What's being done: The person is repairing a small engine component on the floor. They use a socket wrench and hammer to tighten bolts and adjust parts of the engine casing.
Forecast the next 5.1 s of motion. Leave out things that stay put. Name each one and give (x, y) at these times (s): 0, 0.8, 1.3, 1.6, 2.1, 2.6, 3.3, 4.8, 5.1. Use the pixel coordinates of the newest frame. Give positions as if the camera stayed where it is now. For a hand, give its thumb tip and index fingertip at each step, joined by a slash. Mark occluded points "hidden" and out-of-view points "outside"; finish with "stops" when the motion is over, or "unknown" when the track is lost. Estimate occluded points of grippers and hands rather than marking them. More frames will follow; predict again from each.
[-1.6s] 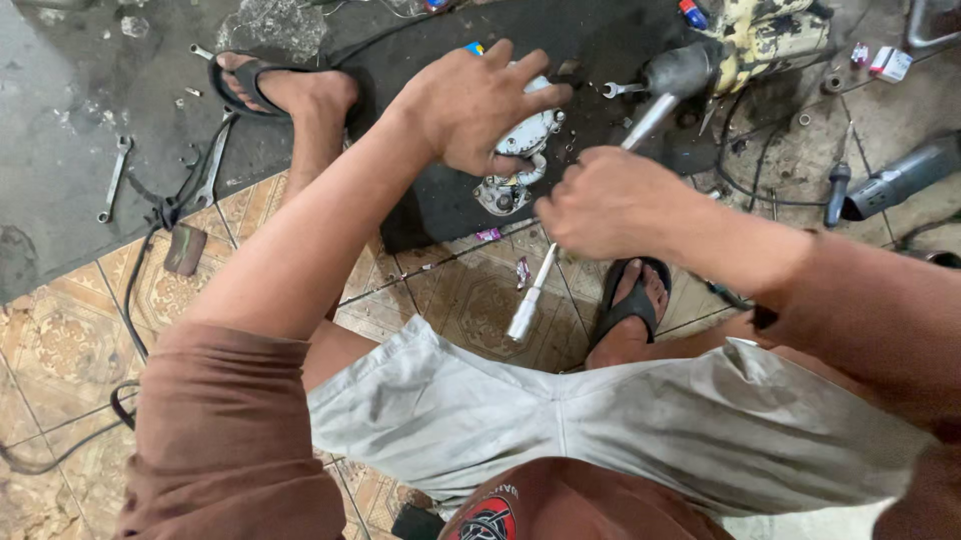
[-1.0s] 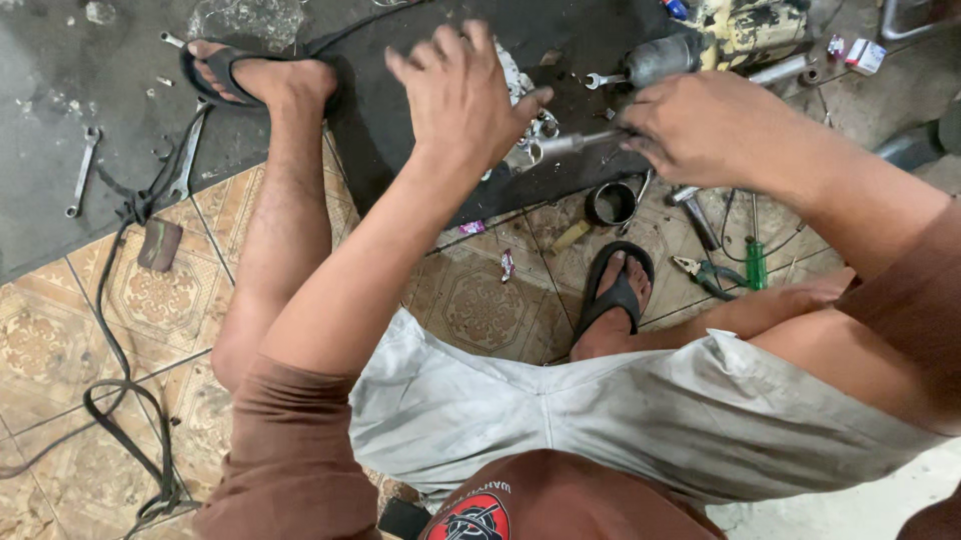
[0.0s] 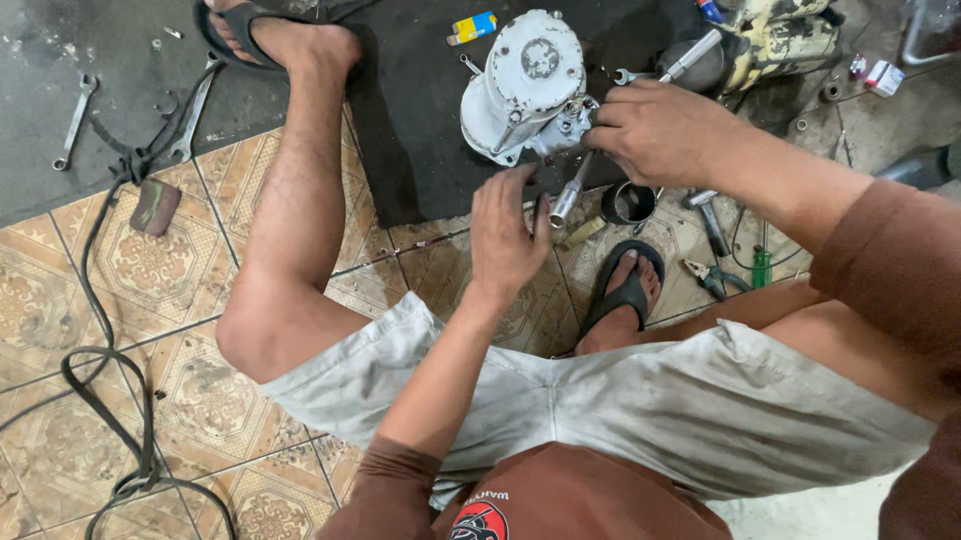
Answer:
Y-shaped socket wrench: (604, 135) (593, 174) (603, 136) (605, 147) (611, 158) (606, 159) (595, 162) (619, 147) (606, 135)
white starter motor: (526, 90) (526, 90) (526, 90) (526, 90) (526, 90) (526, 90) (526, 90) (545, 103) (539, 104)
left hand: (545, 197)/(531, 159) (620, 176)/(621, 147) (615, 153)/(623, 122) (606, 154)/(606, 121) (606, 183)/(598, 163) (604, 170)/(601, 147) (602, 181)/(591, 152) (506, 138)/(580, 24) (505, 141)/(576, 26)
right hand: (615, 157)/(591, 142) (609, 193)/(572, 167) (635, 164)/(591, 130) (640, 219)/(607, 211) (641, 158)/(604, 138) (675, 152)/(659, 132) (603, 177)/(629, 155) (626, 165)/(632, 152) (606, 149)/(611, 137)

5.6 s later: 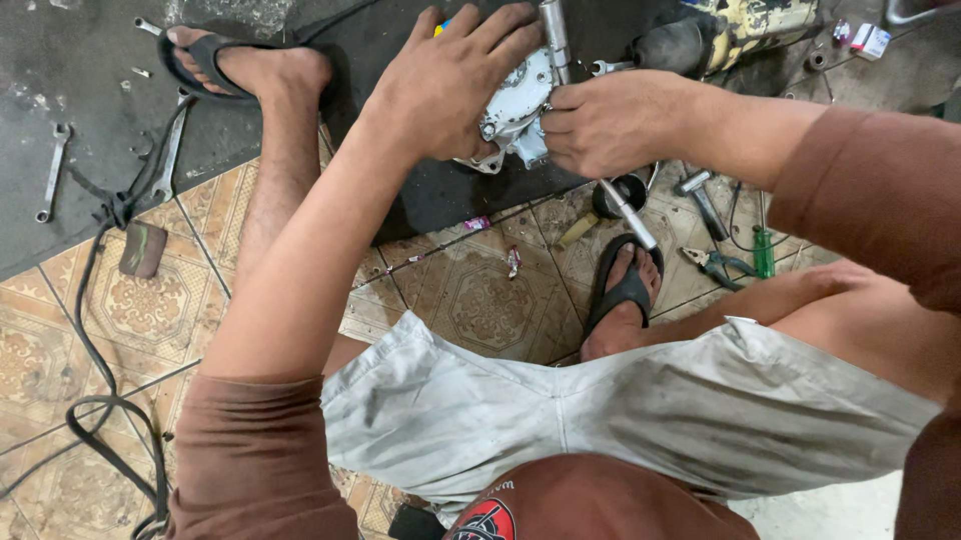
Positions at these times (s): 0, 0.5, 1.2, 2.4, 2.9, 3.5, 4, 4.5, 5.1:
Y-shaped socket wrench: (578, 138) (577, 142) (580, 162) (588, 118) (573, 132) (572, 142) (574, 152) (725, 122) (680, 267)
left hand: (478, 152)/(536, 24) (472, 149)/(524, 23) (473, 157)/(547, 32) (474, 151)/(560, 35) (477, 148)/(550, 33) (496, 152)/(549, 53) (485, 163)/(544, 59) (488, 160)/(541, 50) (481, 165)/(511, 50)
right hand: (582, 149)/(581, 137) (570, 159)/(569, 145) (567, 172)/(581, 172) (573, 140)/(580, 131) (553, 153)/(574, 150) (551, 157)/(558, 150) (561, 164)/(567, 159) (715, 142)/(741, 127) (657, 208)/(673, 206)

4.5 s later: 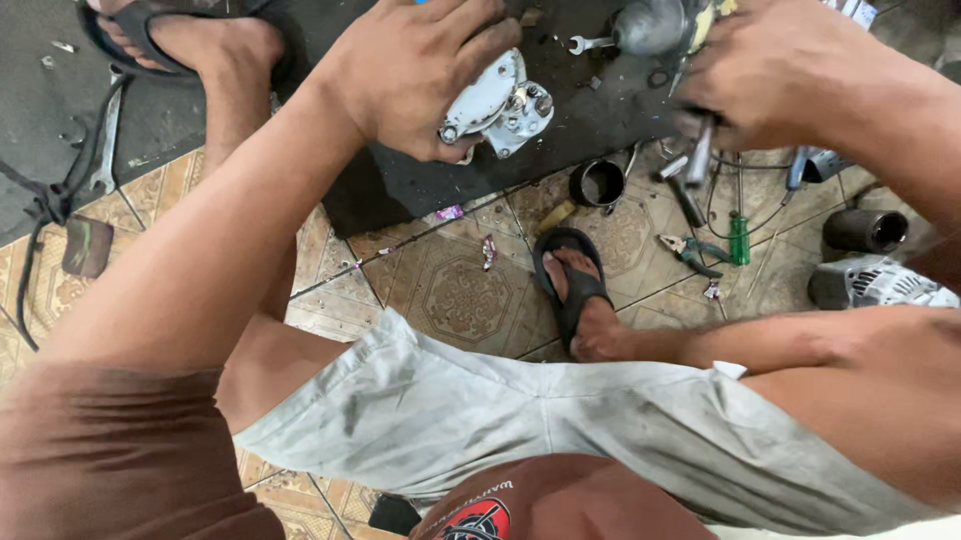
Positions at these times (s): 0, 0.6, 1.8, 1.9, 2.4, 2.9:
Y-shaped socket wrench: (709, 112) (659, 257) stops
steel combination wrench: hidden hidden (596, 87) (584, 105) (552, 98) (554, 139)
left hand: (457, 149)/(512, 29) (450, 154)/(479, 27) (470, 132)/(494, 9) stops
right hand: (697, 128)/(724, 111) (637, 193)/(653, 189) (618, 78)/(590, 69) (600, 104)/(587, 90) (556, 108)/(552, 83) (530, 113)/(530, 138)

